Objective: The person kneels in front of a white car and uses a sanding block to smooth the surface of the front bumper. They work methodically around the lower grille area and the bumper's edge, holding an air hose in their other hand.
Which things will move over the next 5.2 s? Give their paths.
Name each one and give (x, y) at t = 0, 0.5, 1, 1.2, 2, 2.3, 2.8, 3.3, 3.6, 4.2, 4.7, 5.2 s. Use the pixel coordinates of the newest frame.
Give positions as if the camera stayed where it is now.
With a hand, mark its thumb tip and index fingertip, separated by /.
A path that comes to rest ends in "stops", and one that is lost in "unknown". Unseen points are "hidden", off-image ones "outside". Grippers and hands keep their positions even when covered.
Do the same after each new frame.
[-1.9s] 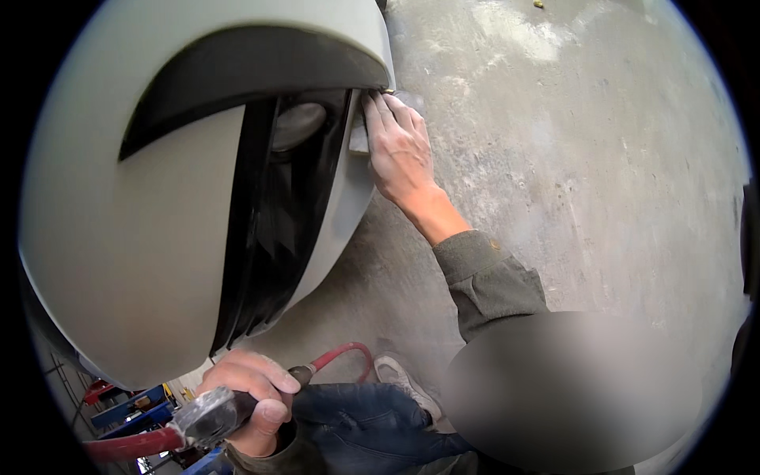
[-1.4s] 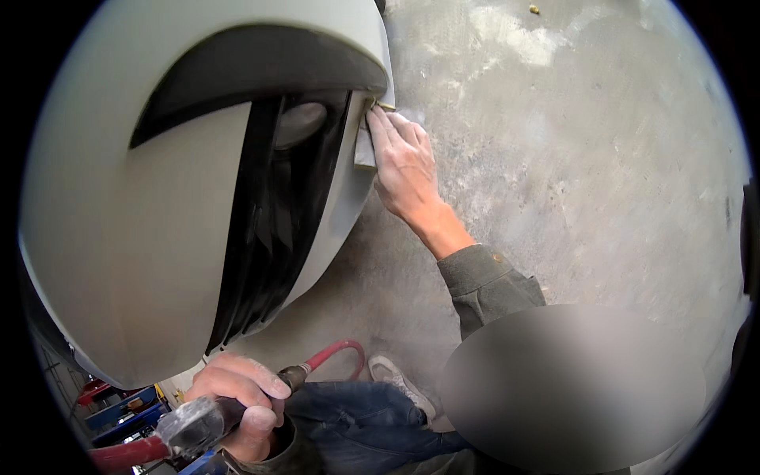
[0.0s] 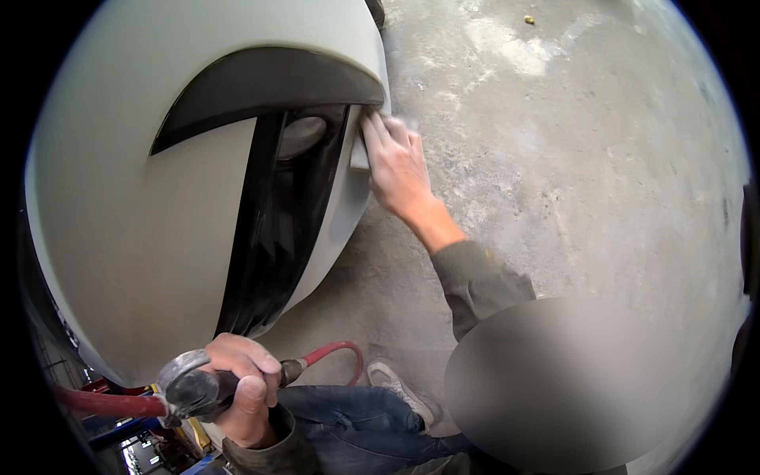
grey and yellow sanding sponge: (365, 142) (375, 143) (421, 151) (399, 178) (249, 121) (166, 229) (149, 316) (210, 207) (375, 97) (373, 102) (367, 118) (384, 111)
air blow gun with red nozzle and hose: (195, 391) (197, 421) (211, 448) (189, 440) hidden hidden hidden hidden hidden hidden hidden hidden
left hand: (250, 386)/(246, 376) (253, 418)/(253, 406) (270, 441)/(263, 430) (247, 433)/(245, 423) (87, 424)/(91, 421) unknown
right hand: (379, 147)/(368, 109) (390, 164)/(375, 123) (436, 159)/(436, 151) (403, 135)/(406, 141) (244, 80)/(254, 77) (150, 181)/(165, 186) (106, 266)/(127, 263) (181, 159)/(199, 162) (353, 44)/(363, 53) (358, 44)/(363, 55) (350, 67)/(360, 72) (373, 61)/(389, 69)

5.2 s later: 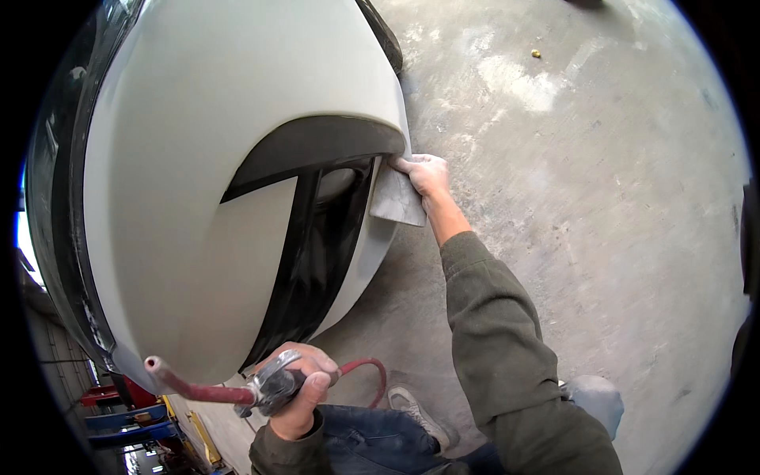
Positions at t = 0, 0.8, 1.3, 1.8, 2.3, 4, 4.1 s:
grey and yellow sanding sponge: (398, 192) (399, 198) (404, 205) (351, 254) (328, 260) (362, 213) (362, 214)
air blow gun with red nozzle and hose: (275, 387) (292, 369) (266, 366) (258, 416) (231, 443) (261, 409) (257, 406)
left hand: (323, 373)/(318, 387) (335, 356)/(330, 369) (307, 355)/(306, 368) (288, 409)/(282, 407) (258, 438)/(254, 435) (295, 402)/(289, 400) (294, 401)/(288, 399)
right hand: (390, 161)/(400, 162) (392, 169)/(399, 170) (412, 179)/(412, 180) (352, 256)/(357, 242) (332, 270)/(327, 242) (367, 222)/(360, 194) (366, 227)/(359, 199)

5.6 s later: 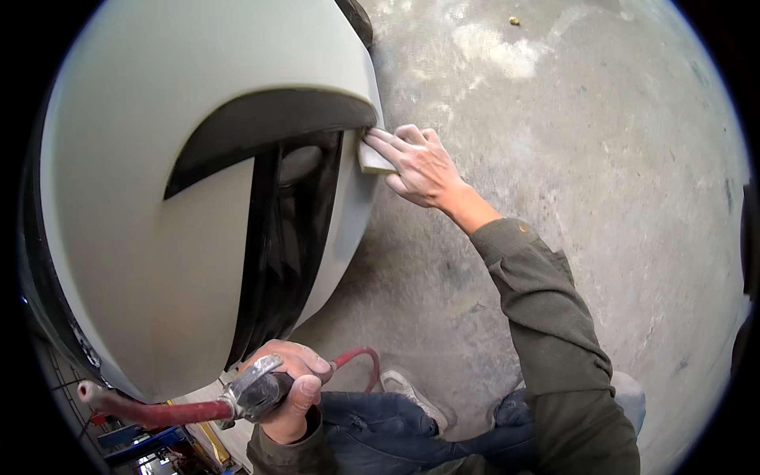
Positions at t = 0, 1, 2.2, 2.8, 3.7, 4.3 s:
grey and yellow sanding sponge: (376, 154) (396, 150) (389, 174) (376, 187) (376, 138) (373, 132)
air blow gun with red nozzle and hose: (259, 393) (308, 383) (268, 420) (245, 424) (211, 337) (236, 334)
left hand: (316, 380)/(312, 390) (369, 367)/(350, 365) (322, 408)/(309, 402) (301, 412)/(290, 409) (259, 323)/(251, 325) (293, 318)/(281, 322)
right hand: (394, 177)/(375, 135) (417, 168)/(391, 131) (415, 186)/(391, 159) (391, 205)/(371, 164) (392, 158)/(365, 113) (397, 136)/(363, 111)

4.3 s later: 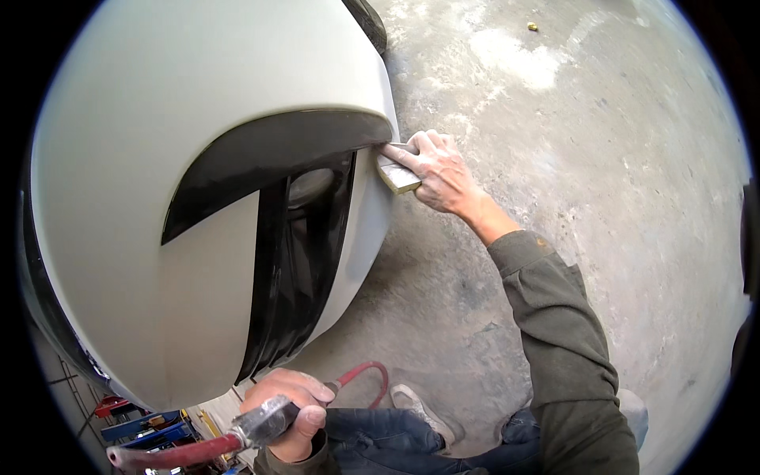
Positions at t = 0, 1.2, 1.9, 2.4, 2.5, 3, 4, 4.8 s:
grey and yellow sanding sponge: (398, 170) (422, 175) (424, 192) (458, 204) (433, 195) (491, 219) (516, 234) (451, 285)
air blow gun with red nozzle and hose: (267, 422) (313, 435) (316, 435) (308, 449) (306, 446) outside outside outside
left hand: (323, 408)/(310, 405) (370, 418)/(352, 414) (368, 422)/(353, 418) (364, 433)/(351, 434) (364, 432)/(351, 432) (357, 469)/(347, 466) (569, 453)/(536, 454) outside
right hand: (424, 174)/(387, 146) (443, 184)/(414, 155) (441, 197)/(414, 170) (463, 211)/(447, 182) (447, 204)/(428, 175) (488, 228)/(493, 205) (528, 235)/(521, 225) (432, 279)/(445, 261)

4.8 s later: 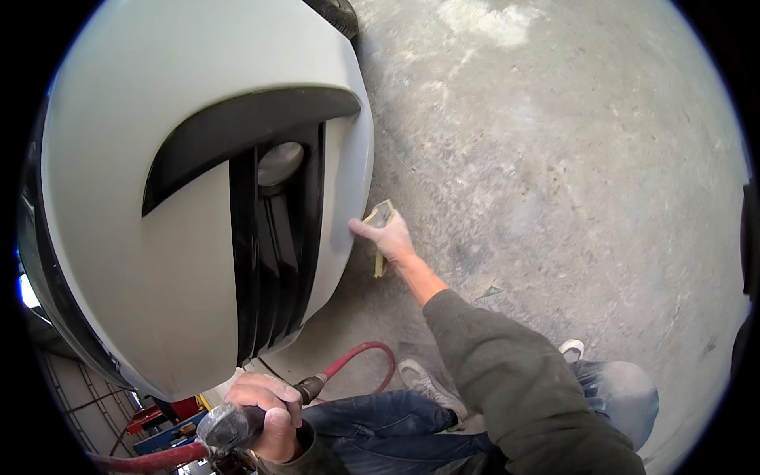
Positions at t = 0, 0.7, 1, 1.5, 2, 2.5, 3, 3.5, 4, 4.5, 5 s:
grey and yellow sanding sponge: (380, 226) (382, 210) (387, 256) (387, 179) (395, 226) (366, 235) (360, 246) (366, 203) (363, 157) (366, 217) (292, 237)
air blow gun with red nozzle and hose: (230, 427) (233, 443) (257, 459) (238, 447) (248, 465) (266, 465) (242, 459) (234, 464) (223, 409) outside outside
left hand: (278, 413)/(273, 402) (273, 432)/(270, 422) (303, 447)/(296, 435) (277, 437)/(273, 427) (288, 452)/(283, 441) (312, 452)/(302, 441) (281, 448)/(276, 437) (273, 453)/(271, 441) (266, 399)/(264, 396) outside/(205, 468) outside
right hand: (351, 218)/(376, 205) (351, 201)/(378, 202) (357, 250)/(385, 241) (353, 175)/(394, 172) (367, 212)/(400, 204) (363, 244)/(377, 213) (353, 250)/(375, 226) (363, 212)/(375, 178) (357, 170)/(343, 139) (353, 228)/(348, 196) (293, 251)/(292, 226)

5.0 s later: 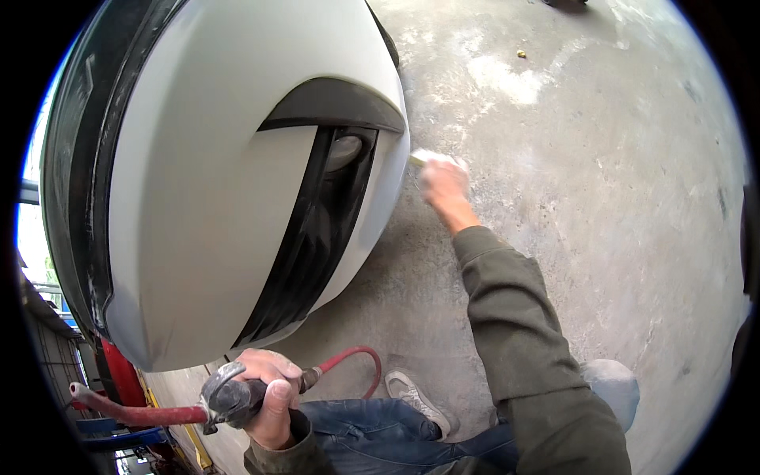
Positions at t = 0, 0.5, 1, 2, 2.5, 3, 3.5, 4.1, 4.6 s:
grey and yellow sanding sponge: (430, 162) (497, 136) (502, 60) outside hidden (307, 92) (233, 182) (300, 110) (358, 113)
air blow gun with red nozzle and hose: (234, 399) (328, 415) (241, 329) (88, 295) (58, 367) (313, 455) (263, 440) (293, 403) (290, 420)
left hand: (282, 387)/(277, 383) (416, 381)/(389, 387) (370, 298)/(348, 345) (88, 272)/(104, 280) (123, 99)/(128, 194) (349, 429)/(349, 432) (283, 430)/(293, 431) (321, 384)/(324, 392) (319, 405)/(319, 405)
right hand: (431, 168)/(428, 157) (499, 129)/(499, 125) (507, 54)/(502, 45) outside unknown

